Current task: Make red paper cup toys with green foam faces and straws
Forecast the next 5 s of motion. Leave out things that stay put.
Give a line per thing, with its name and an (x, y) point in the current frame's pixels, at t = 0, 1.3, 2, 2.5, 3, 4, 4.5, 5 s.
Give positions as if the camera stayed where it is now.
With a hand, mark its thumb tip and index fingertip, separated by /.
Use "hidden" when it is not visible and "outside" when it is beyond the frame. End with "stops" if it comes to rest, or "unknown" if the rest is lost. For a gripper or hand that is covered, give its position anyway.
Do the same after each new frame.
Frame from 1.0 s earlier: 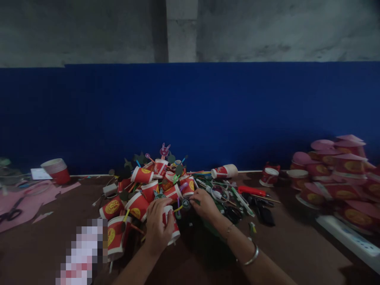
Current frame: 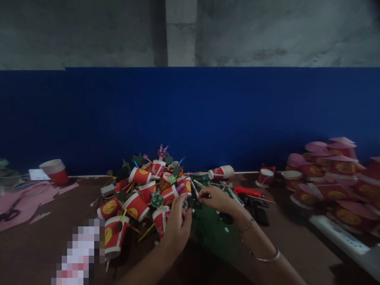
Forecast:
black-handled scissors: (201, 196) (204, 205) (208, 206) (204, 212) stops
small green foam face: (185, 204) (197, 203) (200, 206) (195, 202) stops
left hand: (188, 209)/(188, 195) (194, 199)/(195, 205) (200, 204)/(200, 206) (193, 201)/(191, 206) (194, 202)/(192, 208) (194, 201)/(191, 209) (197, 202)/(197, 205) (198, 204)/(197, 207)
right hand: (201, 202)/(197, 202) (197, 208)/(199, 208) (200, 206)/(203, 207) (197, 218)/(199, 219) (196, 219)/(200, 220) (196, 217)/(202, 220) stops

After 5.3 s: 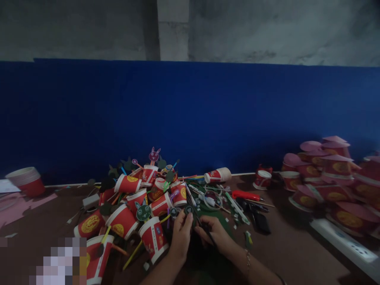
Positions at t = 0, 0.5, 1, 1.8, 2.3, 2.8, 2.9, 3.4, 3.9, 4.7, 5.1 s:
black-handled scissors: (199, 222) (199, 221) (201, 220) (193, 212) stops
small green foam face: (189, 211) (189, 209) (191, 210) (183, 201) stops
left hand: (193, 214)/(192, 218) (191, 212)/(189, 214) (192, 213)/(189, 222) (187, 203)/(185, 203) (185, 208)/(182, 204) (185, 207)/(180, 204) (185, 205)/(181, 203) (189, 206)/(187, 207) (187, 205)/(186, 207) (186, 206)/(183, 204) (187, 204)/(185, 206)
right hand: (191, 230)/(200, 233) (191, 229)/(199, 232) (193, 229)/(201, 232) (184, 221)/(192, 223) stops

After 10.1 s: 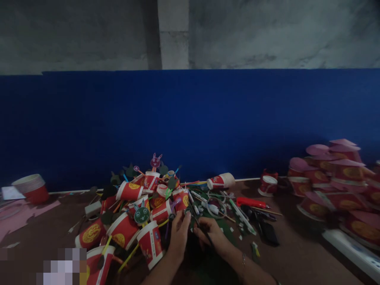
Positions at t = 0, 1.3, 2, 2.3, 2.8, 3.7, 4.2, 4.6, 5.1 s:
left hand: (189, 214)/(184, 211) (191, 215)/(188, 215) (189, 214)/(183, 212) (190, 214)/(188, 216) (188, 213)/(184, 212) (188, 213)/(187, 216) (189, 213)/(187, 221) stops
right hand: (190, 231)/(197, 233) (190, 232)/(196, 233) (190, 232)/(197, 234) (190, 231)/(197, 233) (189, 232)/(197, 234) (190, 233)/(197, 235) (191, 232)/(198, 236) (191, 232)/(199, 234) (207, 227)/(205, 221)

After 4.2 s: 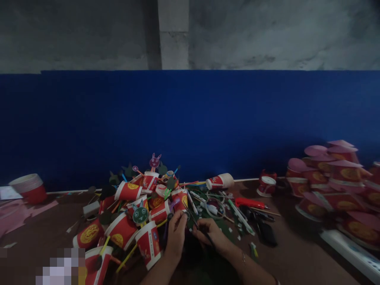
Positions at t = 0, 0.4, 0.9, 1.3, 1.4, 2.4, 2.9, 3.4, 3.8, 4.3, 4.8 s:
black-handled scissors: (197, 225) (198, 225) (202, 220) (205, 248) (204, 253) hidden hidden hidden hidden hidden hidden
small green foam face: (185, 213) (185, 213) (182, 217) (181, 219) (182, 221) (195, 211) (199, 210) (197, 216) (197, 215) (193, 217) (194, 217)
left hand: (188, 214)/(186, 221) (187, 214)/(186, 221) (185, 216)/(186, 221) (183, 218)/(183, 221) (186, 221)/(186, 221) (196, 228)/(193, 207) (195, 239)/(199, 211) (192, 235)/(198, 218) (192, 229)/(199, 213) (191, 224)/(195, 222) (191, 222)/(196, 224)
right hand: (189, 233)/(197, 237) (190, 233)/(198, 235) (205, 228)/(203, 221) (224, 257)/(214, 243) (220, 260)/(215, 253) (202, 217)/(195, 210) (202, 216)/(195, 211) (202, 220)/(193, 211) (201, 221)/(193, 213) (200, 224)/(189, 216) (197, 221)/(188, 223)

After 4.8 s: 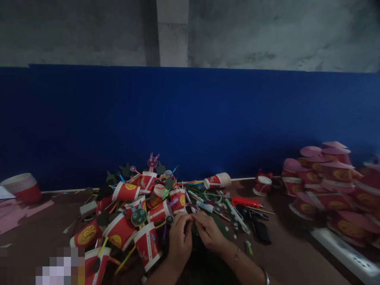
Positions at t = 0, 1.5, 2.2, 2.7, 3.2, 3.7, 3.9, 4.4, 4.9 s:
left hand: (189, 222)/(194, 224) (184, 220)/(182, 204) (190, 227)/(191, 212) (188, 221)/(190, 220) (189, 219)/(189, 219) (188, 218)/(189, 218) (188, 217)/(188, 218) (193, 220)/(194, 225) (191, 220)/(191, 225)
right hand: (195, 222)/(186, 223) (201, 222)/(199, 220) (197, 211)/(202, 206) (199, 208)/(201, 209) (195, 217)/(195, 220) (194, 217)/(193, 219) (194, 214)/(193, 207) (194, 213)/(196, 222) (193, 215)/(196, 222)

